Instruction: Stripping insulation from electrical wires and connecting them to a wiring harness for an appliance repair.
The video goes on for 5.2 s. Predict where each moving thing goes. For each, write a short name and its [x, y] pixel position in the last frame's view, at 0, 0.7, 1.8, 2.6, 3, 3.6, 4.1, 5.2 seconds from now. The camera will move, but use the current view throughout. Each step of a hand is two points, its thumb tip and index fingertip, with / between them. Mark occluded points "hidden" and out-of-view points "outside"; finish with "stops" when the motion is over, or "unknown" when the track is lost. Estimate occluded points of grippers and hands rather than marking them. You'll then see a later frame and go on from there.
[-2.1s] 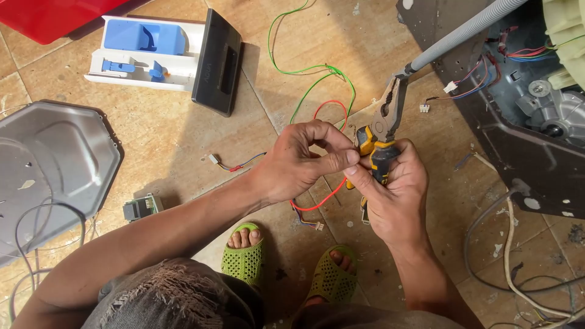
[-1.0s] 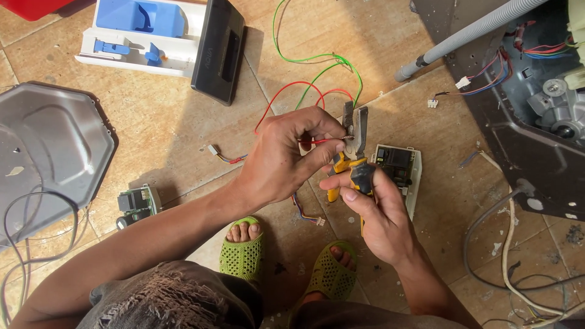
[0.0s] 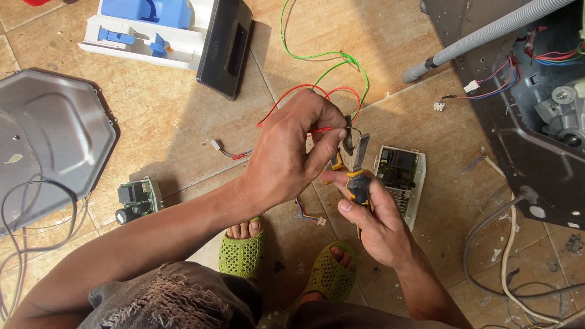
yellow and black pliers: [355, 172] [352, 180] [358, 158] [364, 164] [361, 163] [374, 149] [392, 157] [340, 162]
red wire: [306, 86] [329, 101] [306, 80] [313, 80] [318, 88] [318, 91] [338, 135] [293, 99]
left hand: [339, 135]/[335, 132] [333, 122]/[324, 124] [337, 141]/[336, 144] [342, 151]/[344, 153] [340, 146]/[337, 148] [343, 141]/[338, 143] [348, 143]/[345, 144] [364, 203]/[379, 181]
right hand: [344, 206]/[331, 178] [363, 214]/[340, 163] [347, 183]/[336, 183] [338, 189]/[341, 180] [335, 185]/[335, 186] [339, 173]/[360, 174] [363, 179]/[362, 183] [318, 209]/[310, 213]

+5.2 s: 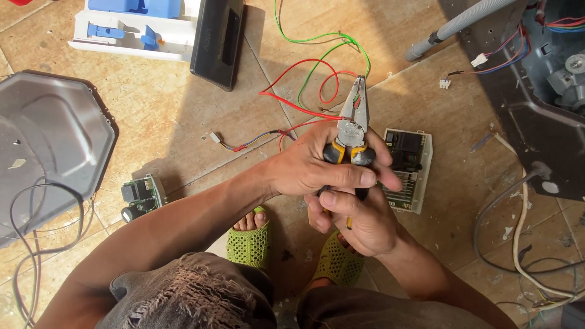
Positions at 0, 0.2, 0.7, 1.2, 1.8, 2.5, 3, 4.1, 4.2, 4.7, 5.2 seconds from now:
yellow and black pliers: [350, 144] [357, 146] [353, 133] [383, 124] [427, 103] [478, 196] [453, 202] stops
red wire: [297, 82] [307, 83] [321, 74] [365, 93] [351, 104] [359, 107] [334, 149] [350, 142] [349, 142] [337, 135] [347, 140]
left hand: [375, 185]/[389, 162] [391, 176]/[388, 168] [381, 157]/[379, 147] [359, 107]/[356, 113] [338, 119]/[350, 114] [346, 104]/[347, 103] [345, 122]/[338, 119] [350, 138]/[344, 132] [348, 134]/[338, 130] [325, 143]/[323, 141] [353, 140]/[337, 132]
right hand: [327, 194]/[319, 199] [324, 202]/[326, 205] [323, 176]/[326, 186] [397, 146]/[351, 143] [433, 122]/[400, 128] [467, 206]/[484, 211] [343, 132]/[358, 121] [361, 146]/[352, 147] [361, 145]/[354, 146] [346, 143]/[349, 141] [356, 140]/[354, 142]

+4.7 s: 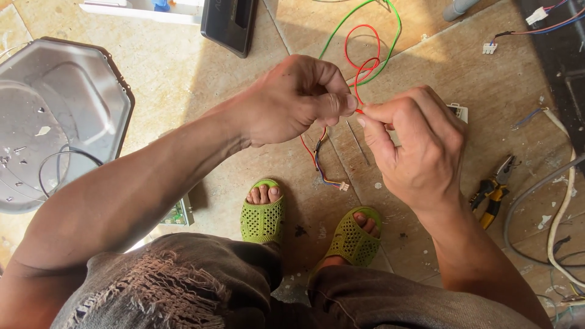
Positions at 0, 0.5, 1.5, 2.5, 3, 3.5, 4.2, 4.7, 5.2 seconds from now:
red wire: [359, 105] [371, 110] [346, 109] [323, 68] [275, 64] [283, 82] [281, 82] [265, 84] [285, 104]
multicolored wiring harness: [315, 154] [315, 154] [305, 105] [338, 95] [287, 89] [264, 75] [247, 75] [231, 88] [260, 116]
left hand: [344, 114]/[342, 113] [378, 109]/[359, 99] [276, 95]/[268, 99] outside unknown
right hand: [370, 115]/[374, 113] [382, 112]/[379, 114] [353, 128]/[351, 113] [321, 135]/[317, 153] [321, 162]/[313, 155] [347, 144]/[350, 164] [355, 147]/[354, 140] [360, 157]/[349, 132] [369, 133]/[376, 125]

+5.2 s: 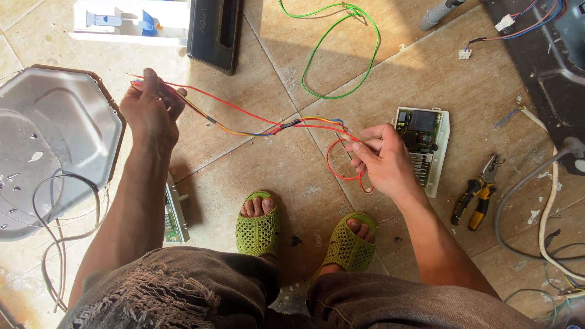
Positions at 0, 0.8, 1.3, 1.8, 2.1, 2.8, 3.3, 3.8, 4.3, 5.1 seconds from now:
yellow and black pliers: [479, 189] [479, 189] [479, 189] [493, 196] [500, 199] [350, 164] [337, 148] [340, 149] [325, 148] [336, 152]
red wire: [274, 123] [333, 169] [345, 166] [340, 150] [334, 137] [314, 115] [310, 135] [318, 133] [304, 130] [234, 192]
multicolored wiring harness: [251, 134] [220, 120] stops
left hand: [145, 71]/[154, 83] [319, 167]/[319, 153] [335, 168]/[337, 164] [328, 153]/[326, 153] [332, 142]/[331, 144] [309, 120]/[309, 125] [319, 136]/[320, 136] [320, 140]/[320, 141] [309, 130]/[304, 134] [295, 135]/[294, 134]
right hand: [356, 146]/[363, 137] [336, 174]/[339, 170] [353, 172]/[354, 170] [477, 185]/[504, 193] [497, 202]/[499, 200] [353, 195]/[368, 208] [326, 182]/[342, 169] [324, 159]/[335, 165] [320, 176]/[318, 171] [331, 171]/[334, 174]

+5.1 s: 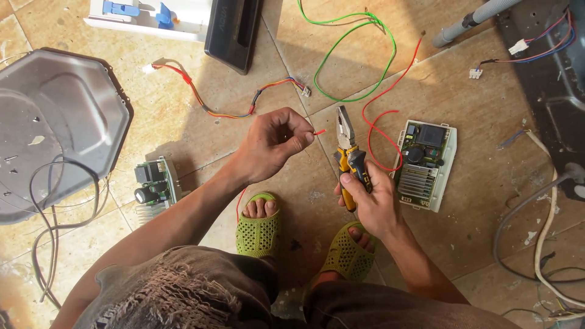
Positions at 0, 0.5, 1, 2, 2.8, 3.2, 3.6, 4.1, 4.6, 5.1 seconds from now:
yellow and black pliers: [350, 157] [355, 158] [347, 159] [347, 160] [375, 104] [354, 42] [454, 116] [476, 244] stops
red wire: [245, 189] [289, 194] [311, 142] [293, 194] hidden hidden [310, 157] [330, 178] [303, 162] [283, 134]
left hand: [311, 137]/[310, 135] [329, 132]/[326, 144] [331, 143]/[328, 148] [324, 148]/[319, 166] outside/[410, 4] [482, 23]/[469, 34] [244, 32]/[229, 82] [274, 38]/[262, 87] [235, 20]/[249, 61] [191, 33]/[204, 66]
right hand: [343, 175]/[346, 179] [339, 181]/[351, 178] [337, 184]/[342, 187] [336, 177]/[346, 176] [380, 67]/[392, 79] [357, 40]/[367, 62] [452, 112]/[442, 122] [465, 238]/[495, 250] [359, 235]/[334, 162] [372, 181]/[349, 163]

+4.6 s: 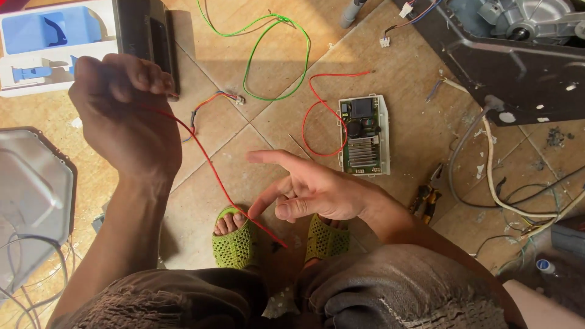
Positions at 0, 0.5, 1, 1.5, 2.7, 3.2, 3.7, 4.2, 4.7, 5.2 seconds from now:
red wire: [212, 169] [197, 151] [214, 154] [295, 175] [266, 187] [252, 186] [207, 199] [214, 204] [228, 185] [229, 191]
thin metal rod: [300, 145] [300, 145] [300, 145] [300, 145] [300, 145] [300, 145] [288, 142] [278, 140] [271, 166] [273, 170]
left hand: [82, 65]/[117, 97] [59, 88]/[86, 114] [92, 98]/[114, 113] [217, 167]/[201, 177] [265, 150]/[268, 150] [193, 143]/[195, 146] [192, 174]/[194, 164] [224, 178]/[228, 167] [239, 174]/[239, 170] [244, 187]/[246, 184]
right hand: [282, 216]/[247, 160] [292, 165]/[271, 156] [288, 139]/[279, 145] [340, 128]/[324, 121] [271, 178]/[265, 173] [315, 200]/[316, 196] [296, 143]/[300, 145] [287, 147]/[289, 144] [282, 173]/[283, 157] [294, 186]/[261, 161]

